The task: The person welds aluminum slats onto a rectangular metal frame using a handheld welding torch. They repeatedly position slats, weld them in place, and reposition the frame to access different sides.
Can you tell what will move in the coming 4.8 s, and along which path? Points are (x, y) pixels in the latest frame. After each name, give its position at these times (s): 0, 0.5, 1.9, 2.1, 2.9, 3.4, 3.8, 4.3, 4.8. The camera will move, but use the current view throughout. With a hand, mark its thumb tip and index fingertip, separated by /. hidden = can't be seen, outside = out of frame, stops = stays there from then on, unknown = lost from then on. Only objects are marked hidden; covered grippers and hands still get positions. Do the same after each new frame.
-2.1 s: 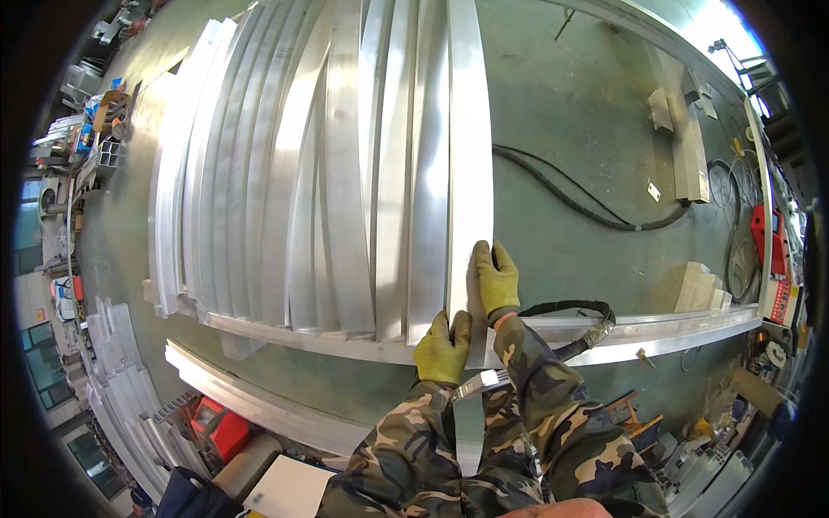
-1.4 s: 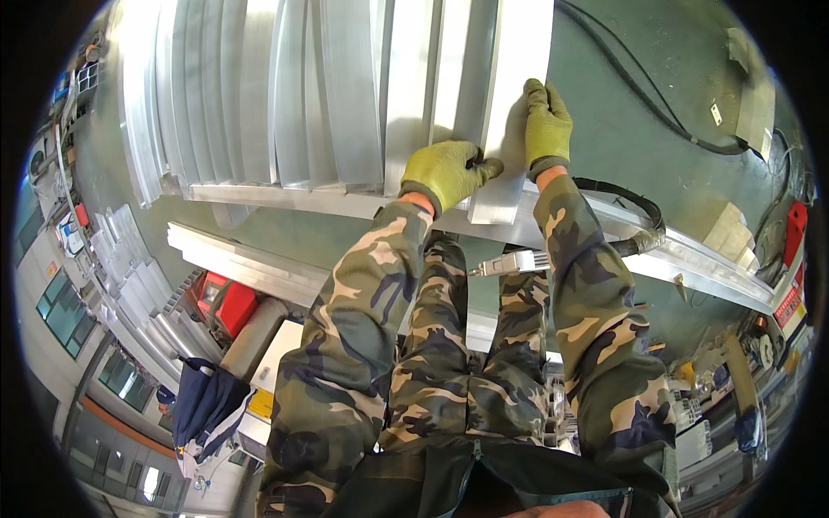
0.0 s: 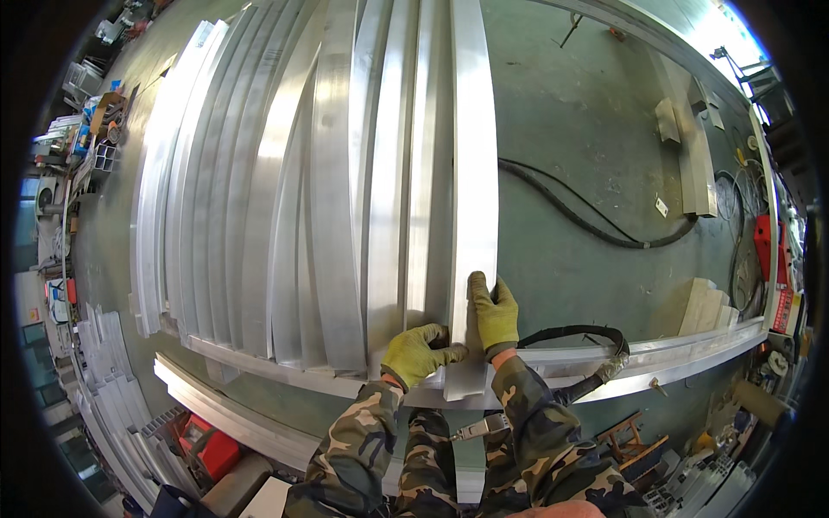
aluminum slat: (475, 188) (475, 195) (480, 288) (478, 292) (486, 294) (483, 299) (473, 303) (466, 312) (464, 309)
left hand: (464, 353)/(446, 342) (462, 356)/(448, 344) (468, 346)/(455, 340) (469, 345)/(454, 340) (475, 341)/(462, 333) (471, 331)/(452, 320) (466, 324)/(446, 317) (452, 320)/(434, 317) (453, 323)/(431, 315)
right hand: (475, 276)/(475, 279) (476, 277)/(475, 278) (485, 285)/(488, 291) (483, 351)/(492, 355) (495, 341)/(492, 357) (488, 337)/(491, 342) (479, 334)/(486, 329) (472, 335)/(477, 329) (469, 336)/(476, 330)

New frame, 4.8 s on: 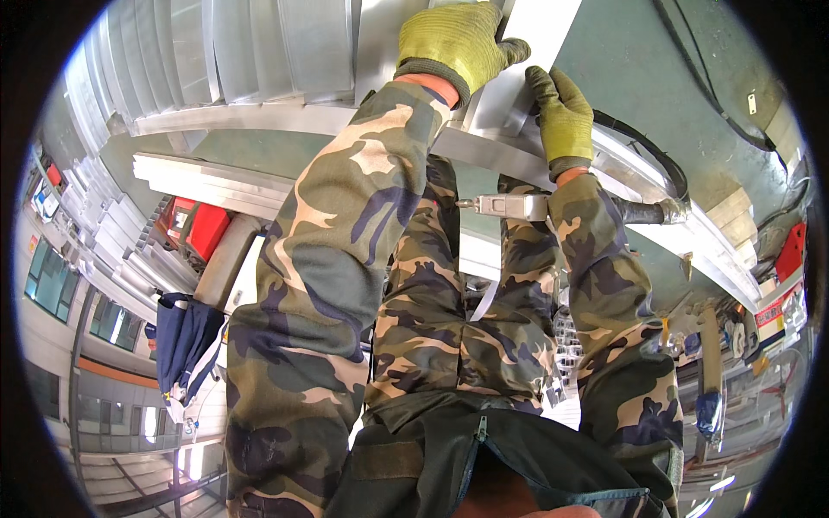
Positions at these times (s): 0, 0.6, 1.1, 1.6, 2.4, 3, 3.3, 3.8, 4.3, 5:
aluminum slat: (535, 36) (535, 36) (529, 36) (521, 43) (525, 14) (536, 18) (531, 27) (530, 28) (526, 35) (531, 44)
handheld welding torch: (519, 206) (519, 206) (519, 206) (515, 205) (630, 182) (599, 140) (594, 141) (584, 138) (576, 129) (584, 135)
left hand: (520, 45)/(484, 27) (522, 45)/(488, 28) (517, 43)/(480, 29) (508, 44)/(468, 32) (500, 48)/(458, 25) (498, 43)/(461, 32) (499, 45)/(460, 32) (495, 46)/(456, 29) stops
right hand: (531, 74)/(536, 72) (530, 73)/(536, 69) (548, 86)/(552, 74) (536, 225)/(532, 181) (639, 216)/(632, 160) (613, 180)/(596, 127) (607, 177)/(588, 128) (595, 172)/(577, 126) (589, 164)/(572, 129) (598, 167)/(579, 136)

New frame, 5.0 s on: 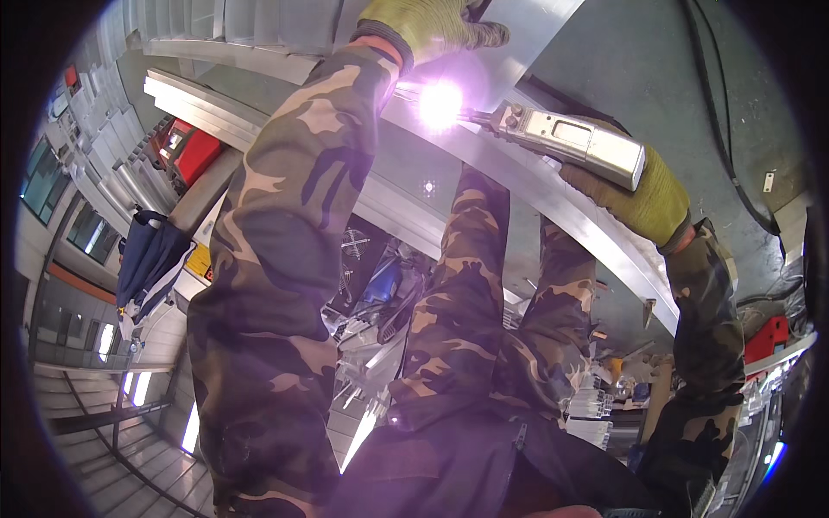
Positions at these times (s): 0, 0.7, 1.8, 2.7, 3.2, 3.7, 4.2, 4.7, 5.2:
aluminum slat: (525, 28) (532, 34) hidden outside stops
aluminum slat: (311, 23) (311, 23) (311, 23) hidden hidden hidden hidden outside (643, 15)
handheld welding torch: (567, 140) (585, 156) (589, 264) (590, 356) (690, 395) (712, 384) (704, 372) (701, 341) (699, 283)
left hand: (499, 28)/(465, 5) (503, 34)/(470, 8) (509, 34)/(478, 12) (380, 7)/outside (506, 116)/(483, 85) (564, 133)/(547, 103) (562, 127)/(547, 99) (539, 118)/(518, 84) (549, 113)/(523, 90)
right hand: (574, 176)/(564, 142) (590, 190)/(583, 146) (579, 293)/(595, 235) (566, 369)/(621, 326) (653, 387)/(711, 356) (676, 377)/(731, 342) (669, 363)/(723, 335) (667, 332)/(717, 289) (681, 297)/(706, 250)

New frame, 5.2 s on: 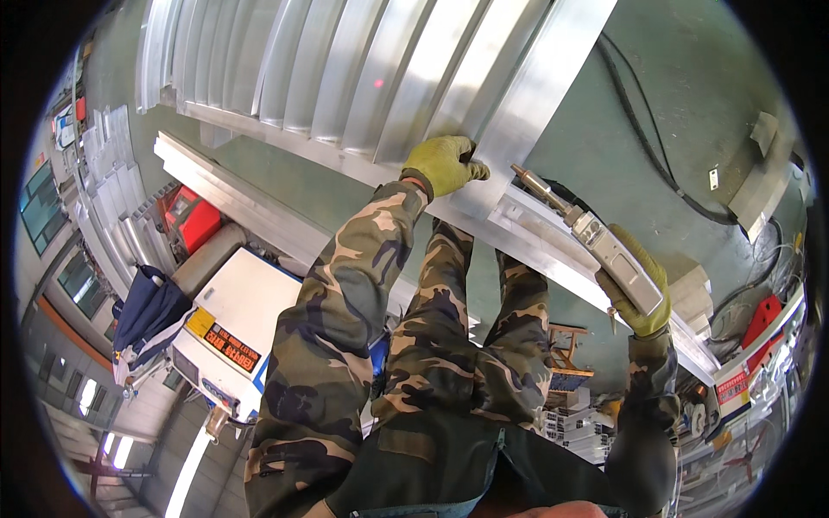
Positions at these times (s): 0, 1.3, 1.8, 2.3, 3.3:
aluminum slat: (541, 80) (529, 108) (499, 134) (489, 135) (498, 141)
handheld welding torch: (611, 256) (587, 274) (526, 288) (467, 281) (478, 269)
right hand: (605, 276)/(616, 234) (585, 294)/(585, 256) (537, 303)/(527, 271) (477, 290)/(477, 252) (475, 205)/(483, 213)

